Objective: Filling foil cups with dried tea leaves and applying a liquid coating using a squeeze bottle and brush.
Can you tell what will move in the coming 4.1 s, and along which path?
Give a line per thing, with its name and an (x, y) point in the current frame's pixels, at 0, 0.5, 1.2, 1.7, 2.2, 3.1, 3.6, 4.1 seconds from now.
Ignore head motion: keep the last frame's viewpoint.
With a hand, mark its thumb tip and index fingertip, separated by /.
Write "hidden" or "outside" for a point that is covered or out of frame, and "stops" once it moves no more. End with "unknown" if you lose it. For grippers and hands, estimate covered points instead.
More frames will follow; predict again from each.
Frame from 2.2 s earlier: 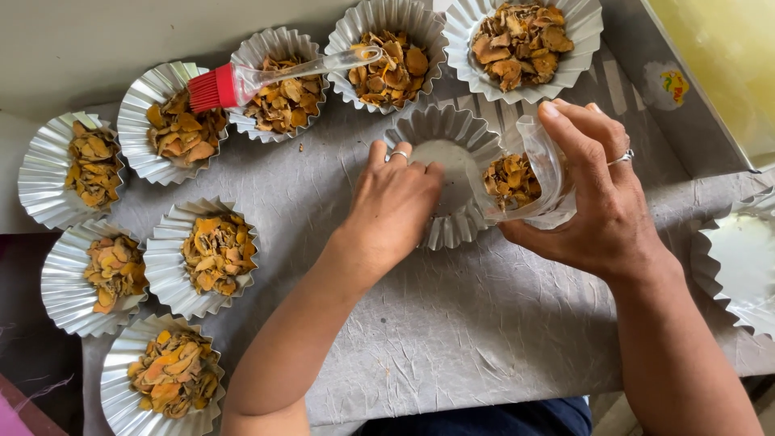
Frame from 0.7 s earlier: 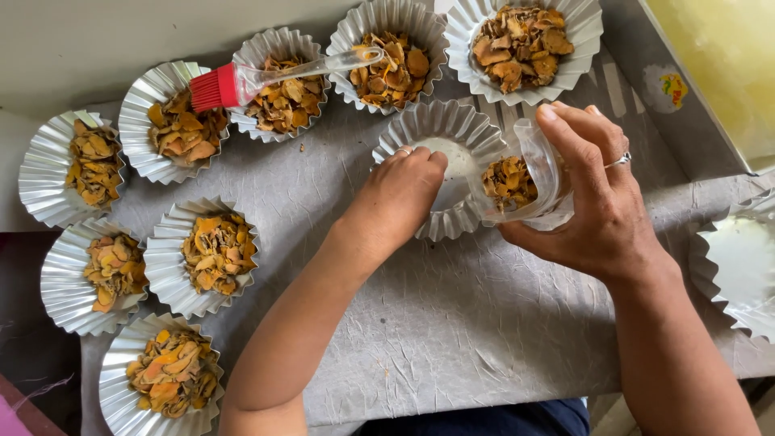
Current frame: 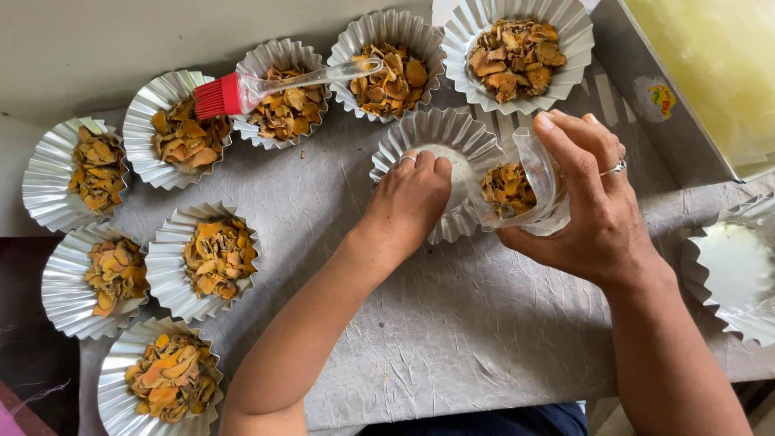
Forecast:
clear plastic bag of dried slices: (517, 185) (514, 201) (517, 213) (518, 226) (507, 240) (509, 240) (508, 240) (504, 249)
left hand: (411, 185)/(432, 179) (480, 205)/(501, 188) (492, 256)/(498, 222) (479, 272)/(493, 229) (484, 232)/(469, 228) (491, 225)/(473, 238) (485, 227)/(481, 232) (498, 233)/(475, 239)
right hand: (495, 222)/(543, 128) (485, 247)/(534, 134) (472, 260)/(541, 139) (563, 191)/(522, 183) (529, 235)/(508, 190) (509, 228)/(506, 218) (521, 221)/(519, 215) (515, 226)/(517, 219)

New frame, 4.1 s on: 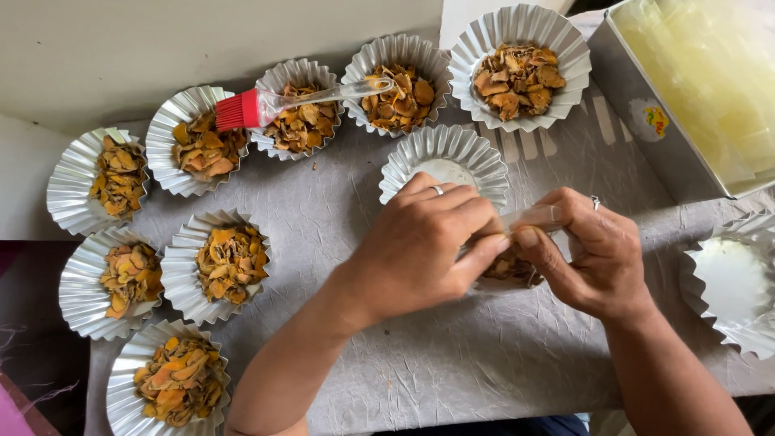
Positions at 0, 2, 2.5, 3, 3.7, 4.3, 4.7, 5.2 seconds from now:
fluted foil cup: (444, 179) (445, 188) (490, 198) (511, 197) stops
fluted foil cup of dried slices: (217, 265) (217, 265) (217, 265) (217, 264) (378, 206) (383, 210) stops
fluted foil cup of dried slices: (167, 381) (167, 381) (167, 381) (167, 381) (167, 381) (167, 388) (190, 371) (247, 231)
left hand: (504, 241)/(482, 246) (398, 235)/(404, 211) (442, 255)/(458, 247) (253, 310)/(254, 282) (400, 251)/(399, 251) (237, 406)/(223, 428) (250, 380)/(242, 406) (285, 285)/(266, 286)

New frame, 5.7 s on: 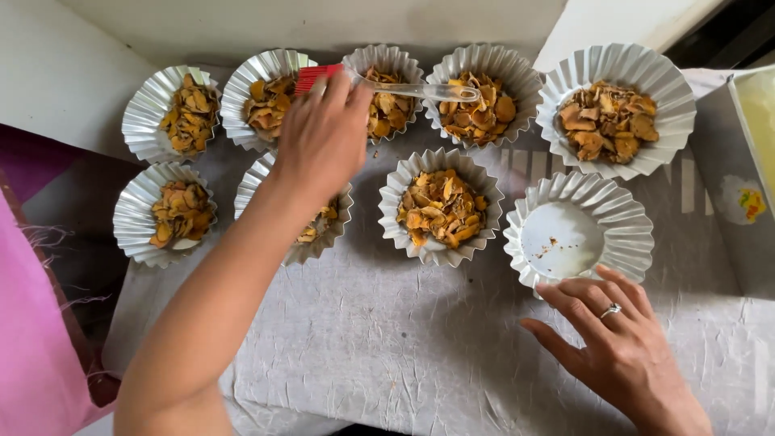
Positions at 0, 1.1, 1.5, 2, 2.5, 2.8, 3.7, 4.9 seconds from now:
red silicone brush with clear handle: (378, 86) (262, 185) (345, 204) (407, 174) (396, 148) (410, 146) (368, 162) (398, 171)
left hand: (355, 119)/(359, 101) (340, 190)/(313, 177) (435, 214)/(416, 195) (443, 197)/(443, 189) (414, 178)/(416, 162) (409, 176)/(407, 143) (409, 169)/(402, 171) (432, 181)/(426, 184)
right hand: (523, 319)/(541, 289) (435, 212)/(438, 205) (493, 196)/(492, 183) (534, 202)/(534, 192) (461, 214)/(472, 195) (455, 194)/(464, 206) (453, 202)/(455, 192) (561, 226)/(568, 237)

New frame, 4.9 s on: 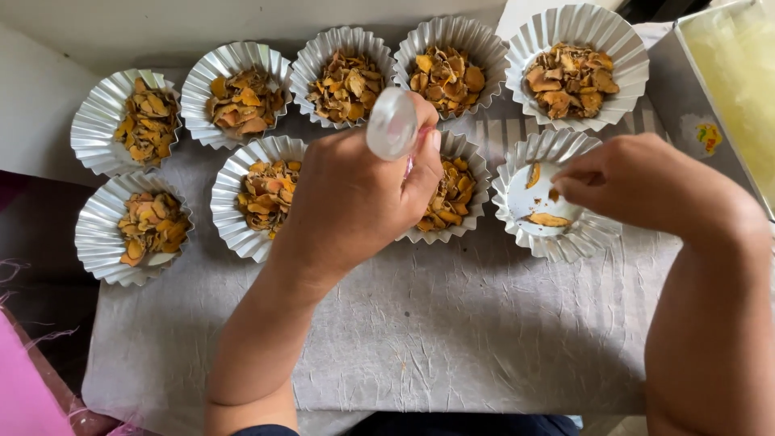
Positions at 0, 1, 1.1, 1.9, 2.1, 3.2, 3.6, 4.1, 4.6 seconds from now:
red silicone brush with clear handle: (397, 131) (410, 146) (413, 123) (408, 111) (384, 118) (334, 110) (352, 115) (368, 120) (435, 131)
dried orange slice: hidden hidden (480, 133) hidden hidden (556, 208) hidden hidden hidden
left hand: (431, 136)/(427, 139) (460, 148)/(458, 141) (440, 149)/(442, 155) (427, 137)/(421, 115) (436, 140)/(435, 126) (412, 131)/(407, 141) (414, 133)/(412, 137) (417, 135)/(415, 145) (439, 159)/(449, 123)
right hand: (551, 178)/(557, 190) (490, 131)/(477, 132) (497, 134)/(483, 133) (451, 184)/(460, 189) (458, 176)/(450, 169) (577, 195)/(570, 203) (452, 208)/(466, 202) (438, 212)/(448, 212) (490, 158)/(488, 165)

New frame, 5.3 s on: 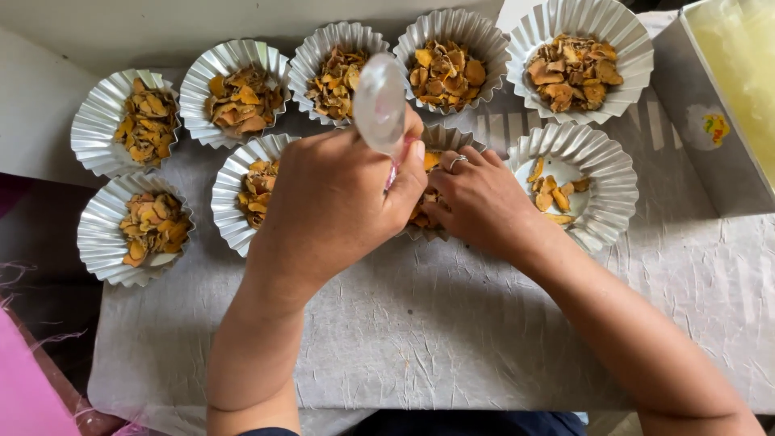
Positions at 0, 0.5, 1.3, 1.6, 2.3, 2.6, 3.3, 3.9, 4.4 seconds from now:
red silicone brush with clear handle: (385, 121) (389, 175) (397, 139) (410, 134) (396, 191) (400, 149) (413, 135) (407, 180) (359, 162)
dried orange slice: hidden hidden hidden hidden (488, 143) (541, 163) hidden hidden hidden
left hand: (412, 147)/(412, 147) (469, 154)/(467, 147) (442, 140)/(435, 152) (443, 144)/(441, 147) (471, 152)/(472, 153) (450, 150)/(444, 160) (440, 153)/(441, 144) (466, 136)/(467, 134) (435, 130)/(434, 121)
right hand: (425, 208)/(437, 186) (472, 148)/(472, 152) (511, 160)/(508, 160) (463, 177)/(470, 181) (491, 145)/(489, 116) (552, 157)/(551, 148) (464, 197)/(474, 196) (504, 149)/(486, 117) (563, 187)/(556, 181)

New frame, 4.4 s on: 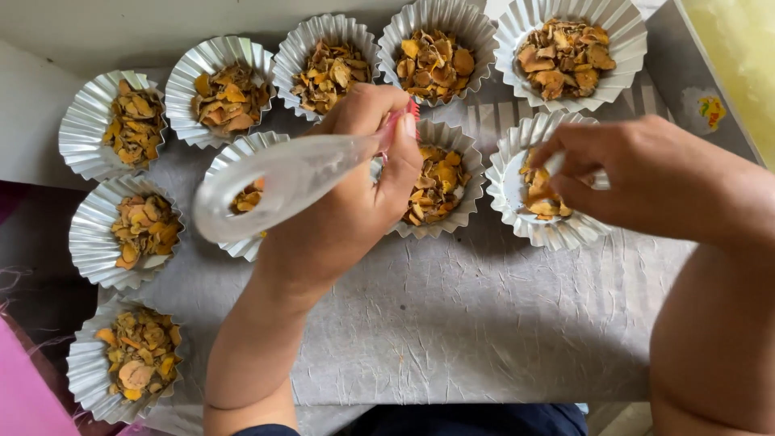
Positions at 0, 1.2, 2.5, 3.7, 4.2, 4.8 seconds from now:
red silicone brush with clear handle: (333, 160) (333, 170) (363, 131) (357, 112) (354, 200) (425, 158)
round dried orange slice: hidden hidden (459, 127) hidden (558, 219) (558, 219)
left hand: (410, 124)/(410, 115) (414, 121)/(409, 119) (420, 122)/(415, 126) (405, 124)/(400, 126) (445, 147)/(445, 138) (448, 163)/(446, 153)
right hand: (551, 177)/(545, 171) (537, 169)/(527, 168) (471, 131)/(464, 121) (466, 178)/(459, 185) (459, 160)/(455, 162) (489, 148)/(501, 163)

